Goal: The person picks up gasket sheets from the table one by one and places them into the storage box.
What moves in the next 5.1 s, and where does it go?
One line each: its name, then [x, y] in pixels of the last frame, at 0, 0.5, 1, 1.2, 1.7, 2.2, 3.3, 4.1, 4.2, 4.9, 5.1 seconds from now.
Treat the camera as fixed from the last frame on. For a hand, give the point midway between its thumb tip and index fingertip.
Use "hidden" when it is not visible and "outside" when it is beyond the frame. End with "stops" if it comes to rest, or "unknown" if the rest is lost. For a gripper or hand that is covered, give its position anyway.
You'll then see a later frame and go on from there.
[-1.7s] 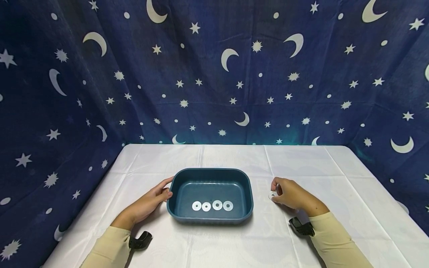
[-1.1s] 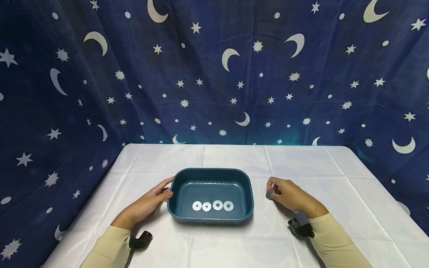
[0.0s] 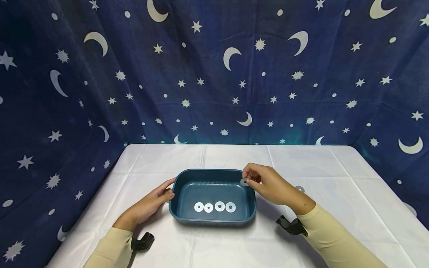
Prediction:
round silver metal washer: [245, 182] [230, 180] [212, 183] [208, 186] [204, 192] [204, 196] stops
right hand: [246, 182] [230, 180] [211, 183] [208, 185] [204, 190] [205, 195] [203, 192] [230, 181] [235, 182] [262, 182] [269, 179]

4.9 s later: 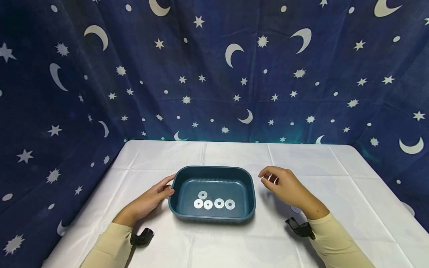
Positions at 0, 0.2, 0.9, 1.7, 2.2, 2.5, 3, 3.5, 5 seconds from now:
round silver metal washer: [286, 184] [286, 184] [286, 184] [287, 184] [286, 184] [286, 184] [282, 185] [270, 181] [216, 184]
right hand: [262, 180] [269, 177] [285, 179] [288, 185] [290, 186] [288, 185] [284, 182] [272, 182] [216, 182]

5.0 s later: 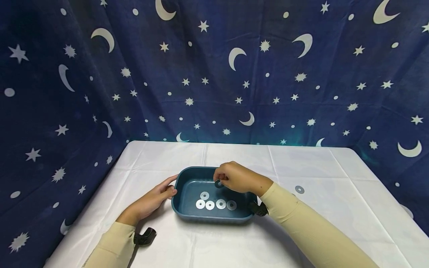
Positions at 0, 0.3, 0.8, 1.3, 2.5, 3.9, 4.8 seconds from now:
round silver metal washer: [219, 184] [215, 187] [213, 194] stops
right hand: [219, 183] [215, 185] [213, 191] [214, 193] [249, 189] [293, 199] [294, 198]

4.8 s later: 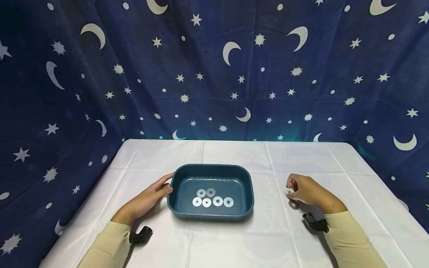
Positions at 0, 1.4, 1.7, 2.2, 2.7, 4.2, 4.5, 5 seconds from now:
round silver metal washer: [289, 192] [271, 184] [257, 180] [234, 181] [224, 188] [222, 194] stops
right hand: [291, 194] [272, 184] [257, 180] [234, 183] [223, 188] [231, 188] [252, 185] [281, 195]

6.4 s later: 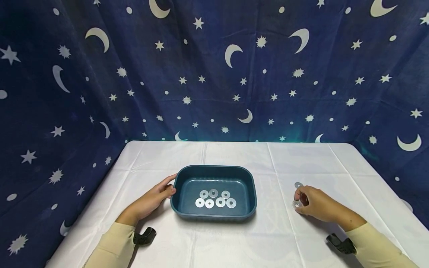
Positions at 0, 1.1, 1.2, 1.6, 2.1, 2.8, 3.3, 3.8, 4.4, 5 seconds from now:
round silver metal washer: [298, 204] [286, 198] [284, 197] [271, 189] [248, 178] [218, 176] [209, 184] [207, 186] stops
right hand: [298, 207] [288, 197] [286, 196] [273, 188] [249, 178] [218, 176] [209, 182] [206, 184] [208, 183] [233, 176]

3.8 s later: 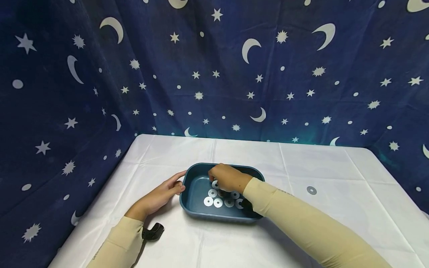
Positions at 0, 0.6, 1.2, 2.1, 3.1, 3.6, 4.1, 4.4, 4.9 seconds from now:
right hand: [216, 183] [218, 182] [245, 177] [308, 184] [314, 192] [316, 192] stops

